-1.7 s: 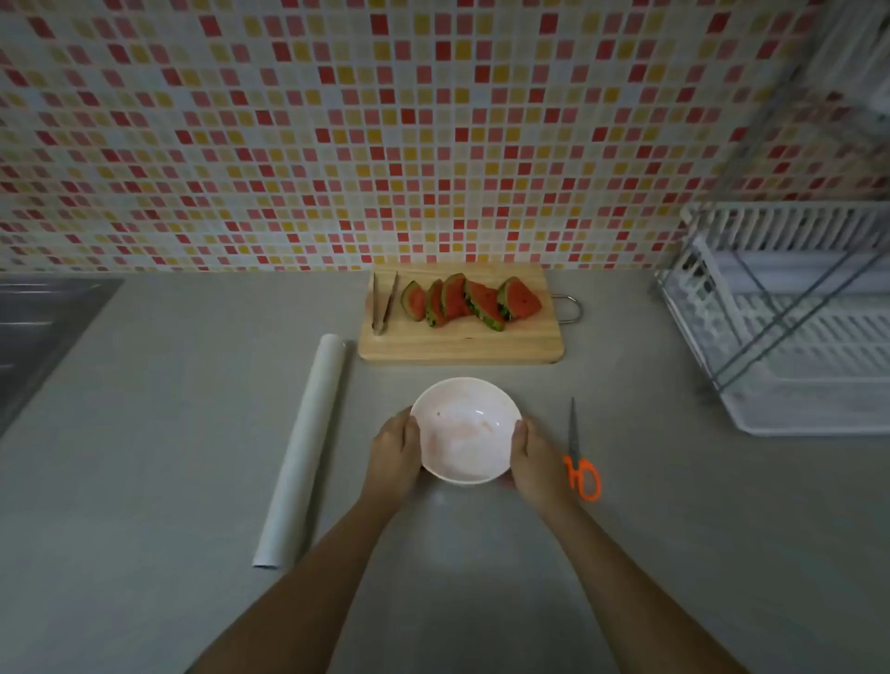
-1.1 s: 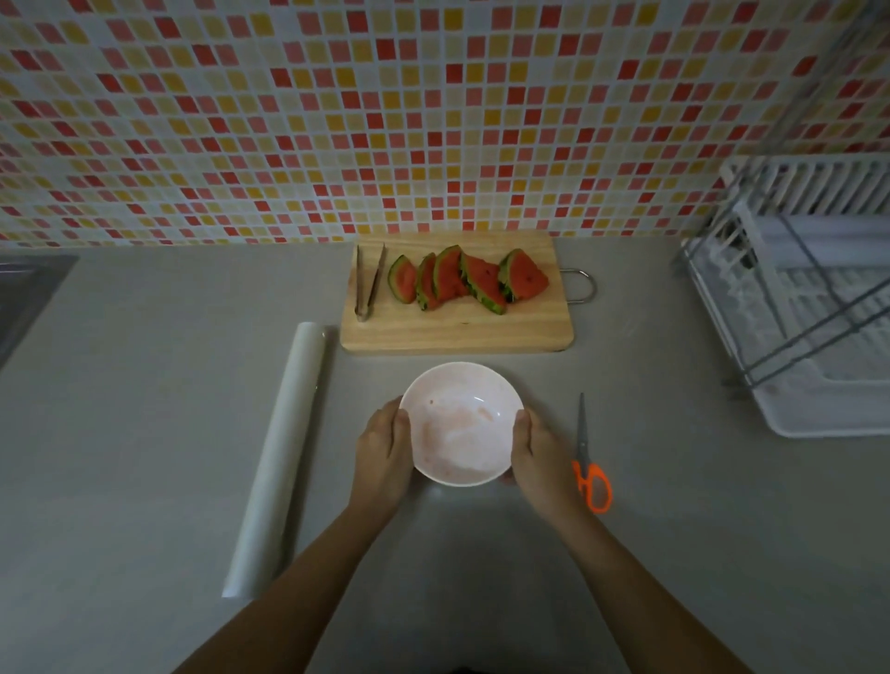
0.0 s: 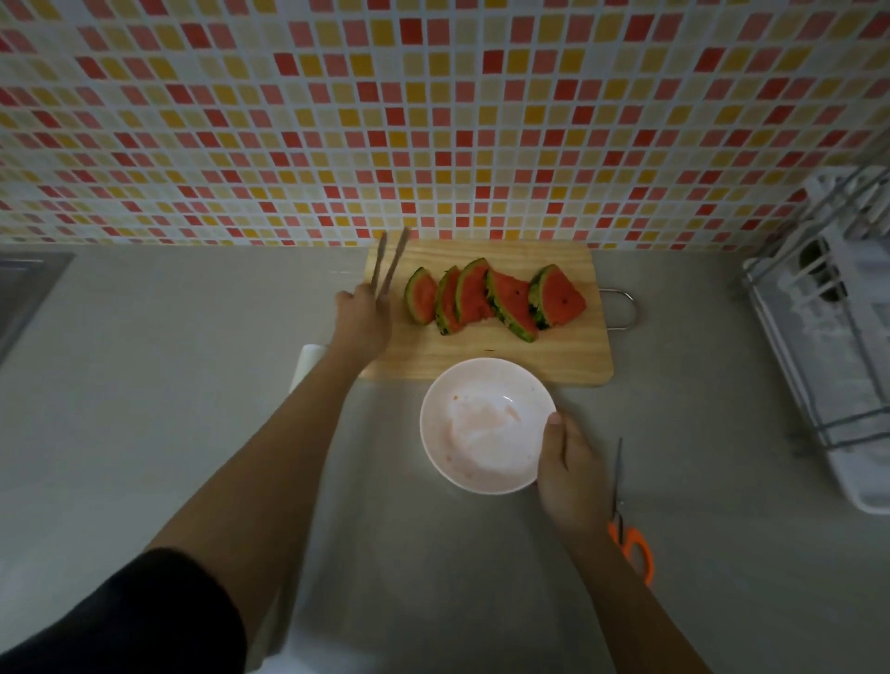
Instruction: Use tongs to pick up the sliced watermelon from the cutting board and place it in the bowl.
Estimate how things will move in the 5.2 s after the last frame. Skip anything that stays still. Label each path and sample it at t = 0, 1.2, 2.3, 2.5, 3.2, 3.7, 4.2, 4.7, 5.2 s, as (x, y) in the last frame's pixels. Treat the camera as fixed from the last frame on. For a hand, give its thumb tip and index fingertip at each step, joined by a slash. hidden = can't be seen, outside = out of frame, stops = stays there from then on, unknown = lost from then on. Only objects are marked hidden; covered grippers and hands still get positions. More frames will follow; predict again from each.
metal tongs: (384, 275) (462, 275) (479, 328) (490, 318) (447, 425) (420, 310) (442, 297) (430, 322) (443, 455)
watermelon slice: (556, 297) (531, 291) (467, 440) stops
watermelon slice: (512, 304) (512, 304) (512, 304) (512, 304) (507, 447) (506, 486) stops
watermelon slice: (474, 290) (474, 290) (474, 290) (474, 290) (474, 290) (474, 290) (497, 291) (498, 299) (510, 429)
left hand: (384, 296)/(385, 296) (432, 285)/(426, 306) (467, 321)/(452, 346) (478, 311)/(467, 339) (435, 406)/(403, 433) (406, 302)/(391, 342) (427, 296)/(416, 320) (405, 328)/(408, 356) (431, 467)/(426, 486)
right hand: (558, 416)/(536, 413) (559, 413)/(533, 413) (557, 414)/(530, 431) (557, 413)/(530, 430) (560, 410)/(532, 421) stops

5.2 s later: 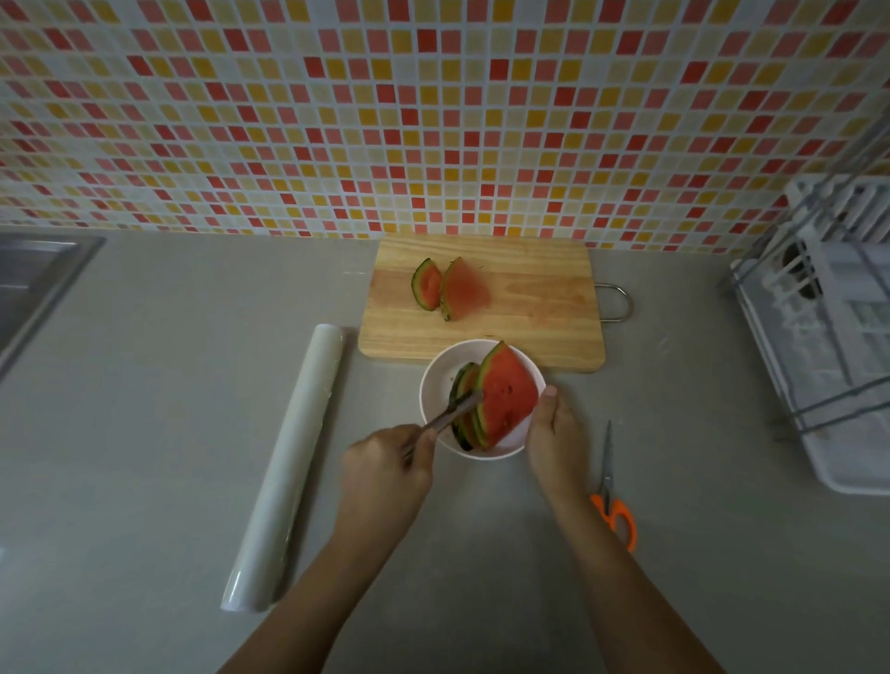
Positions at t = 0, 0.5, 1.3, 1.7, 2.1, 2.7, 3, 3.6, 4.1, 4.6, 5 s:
metal tongs: (442, 421) (457, 381) (426, 317) (430, 367) (456, 419) (400, 298) (398, 329) (447, 412) (441, 401) (439, 411) (400, 295)
watermelon slice: (462, 289) (462, 289) (466, 292) (482, 339) (513, 402) (515, 411) stops
small watermelon slice: (427, 285) (427, 285) (427, 285) (427, 285) (427, 285) (432, 284) (447, 313) (467, 391) (469, 394) (457, 401) (458, 413)
left hand: (431, 430)/(426, 448) (446, 381)/(445, 391) (419, 313)/(415, 345) (401, 376)/(402, 405) (444, 418)/(422, 442) (387, 302)/(387, 330) (376, 347)/(378, 366) (439, 435)/(433, 442) (432, 421)/(427, 405) (438, 437)/(431, 422) (396, 299)/(393, 319)

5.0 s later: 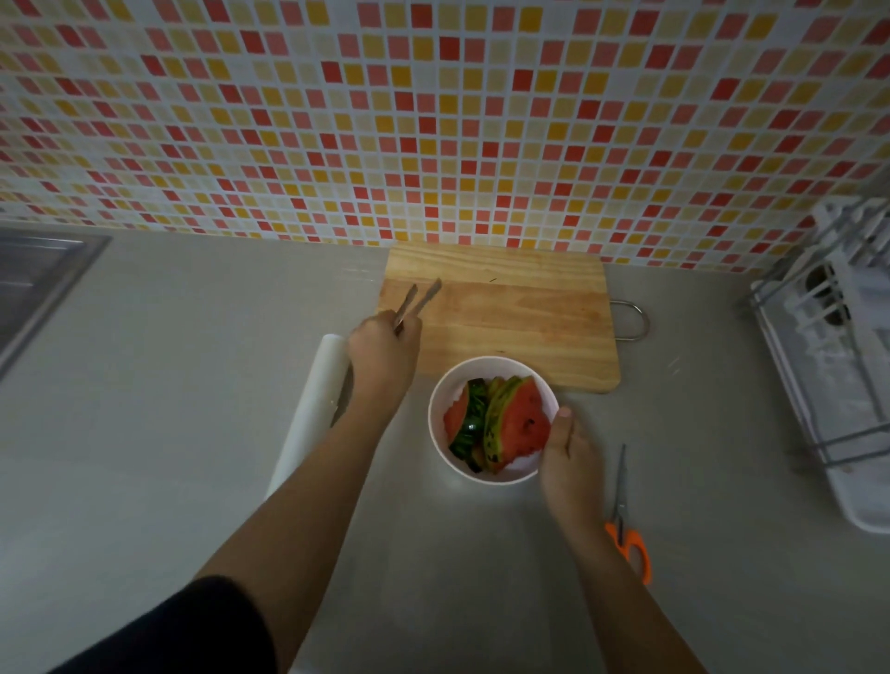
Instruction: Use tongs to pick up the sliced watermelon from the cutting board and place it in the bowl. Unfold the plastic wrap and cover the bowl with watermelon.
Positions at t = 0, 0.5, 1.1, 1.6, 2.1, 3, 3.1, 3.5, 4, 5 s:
white bowl: (494, 420) (494, 425) (490, 423) (478, 481) stops
metal tongs: (412, 308) (423, 285) (421, 298) stops
roll of plastic wrap: (300, 445) (300, 445) (300, 445) (300, 445) (273, 505) (414, 434) (444, 459) (438, 448) (397, 492) (441, 475)
left hand: (407, 313)/(403, 333) (424, 304)/(409, 311) (431, 375)/(447, 395) (419, 447)/(433, 455) (283, 439)/(284, 469) (439, 315)/(465, 294) (473, 329)/(488, 289) (474, 347)/(462, 271) (447, 325)/(482, 299) (463, 312)/(514, 270)
right hand: (568, 410)/(539, 421) (565, 411)/(537, 423) (562, 408)/(540, 423) (556, 461)/(536, 478) (568, 473)/(563, 448) (587, 181)/(535, 192) (643, 44)/(556, 101) (572, 49)/(580, 45) outside (576, 271)/(572, 291)

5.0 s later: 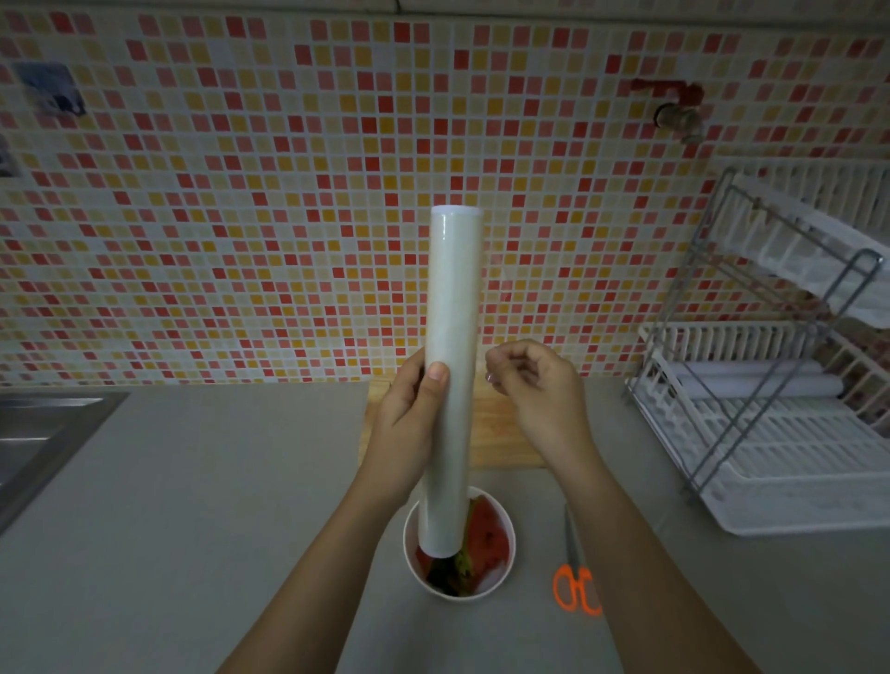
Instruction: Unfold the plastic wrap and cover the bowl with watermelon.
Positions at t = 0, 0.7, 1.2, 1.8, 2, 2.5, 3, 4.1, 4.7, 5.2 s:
roll of plastic wrap: (449, 384) (448, 348) (449, 339) (472, 463) (470, 485) (461, 526) (423, 542) (391, 548) stops
left hand: (444, 363)/(462, 349) (439, 326)/(468, 334) (433, 312)/(465, 322) (500, 415)/(479, 414) (485, 435)/(477, 450) (471, 476)/(449, 489) (436, 491)/(417, 502) (406, 502)/(396, 508) (404, 500)/(398, 514) (396, 500)/(381, 515)
right hand: (488, 349)/(487, 356) (476, 425)/(473, 428) (496, 452)/(492, 450) (518, 395)/(507, 425) (531, 423)/(520, 443) (534, 479)/(525, 501) (520, 493)/(518, 515) (510, 501)/(495, 508) (540, 495)/(520, 483) (514, 502)/(485, 509)

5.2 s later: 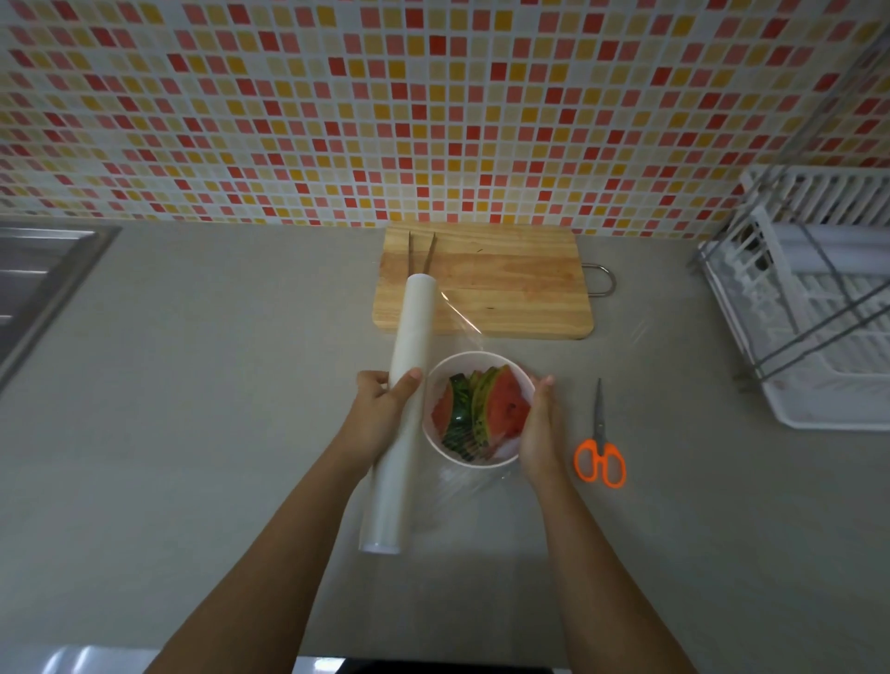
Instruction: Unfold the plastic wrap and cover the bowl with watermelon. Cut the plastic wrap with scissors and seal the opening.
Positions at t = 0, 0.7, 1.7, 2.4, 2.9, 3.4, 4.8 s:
white bowl: (480, 410) (500, 396) (510, 368) stops
roll of plastic wrap: (402, 413) (419, 406) (429, 377) (425, 374) stops
orange-handled scissors: (599, 441) (599, 441) (599, 441) (599, 441) (595, 441) (501, 467) (427, 530)
left hand: (411, 365)/(395, 377) (427, 379)/(418, 391) (436, 419)/(426, 415) (424, 411)/(425, 431) (414, 409)/(421, 435) stops
right hand: (545, 376)/(509, 379) (563, 371)/(543, 377) (572, 348)/(553, 360) (578, 338)/(560, 351) (595, 452)/(612, 453) (496, 468)/(494, 443) (420, 530)/(418, 540)

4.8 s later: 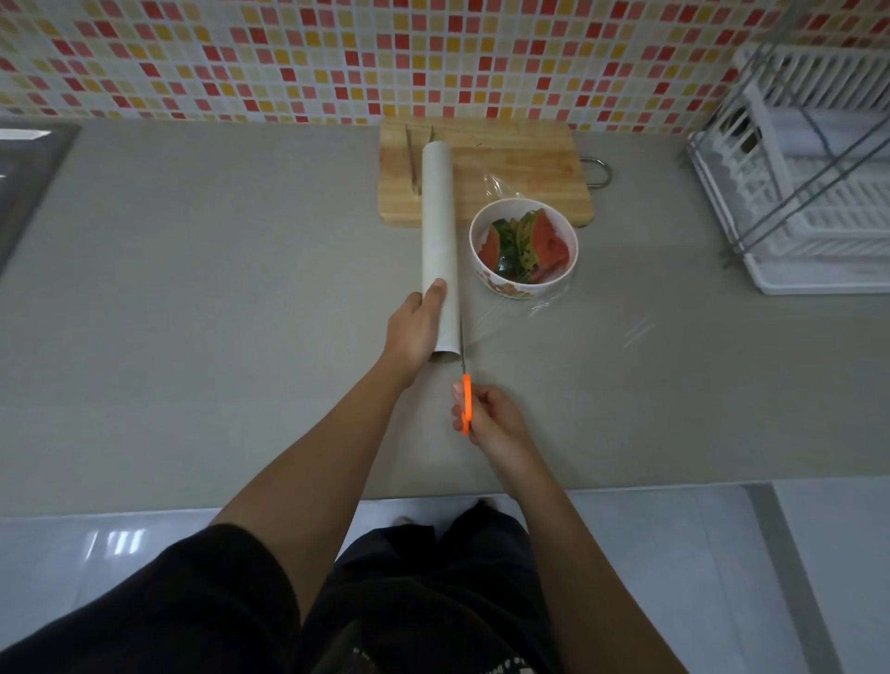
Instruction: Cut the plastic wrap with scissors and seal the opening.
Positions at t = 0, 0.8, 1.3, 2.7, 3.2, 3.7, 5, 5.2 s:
roll of plastic wrap: (441, 249) (440, 248) (438, 249) (438, 251) (437, 254) (413, 253) (393, 253) (390, 254)
orange-handled scissors: (466, 378) (470, 357) (469, 329) (465, 309) (459, 279) (443, 286) (433, 239) (432, 239)
left hand: (439, 279)/(446, 308) (437, 281)/(441, 316) (436, 281)/(442, 313) (432, 283)/(437, 316) (426, 288)/(436, 311) (399, 289)/(416, 308) (374, 281)/(394, 303) (373, 280)/(390, 301)
right hand: (455, 386)/(453, 396) (458, 362)/(460, 368) (460, 333)/(458, 339) (452, 302)/(454, 325) (447, 275)/(450, 304) (424, 282)/(425, 304) (418, 225)/(418, 258) (417, 228)/(415, 255)

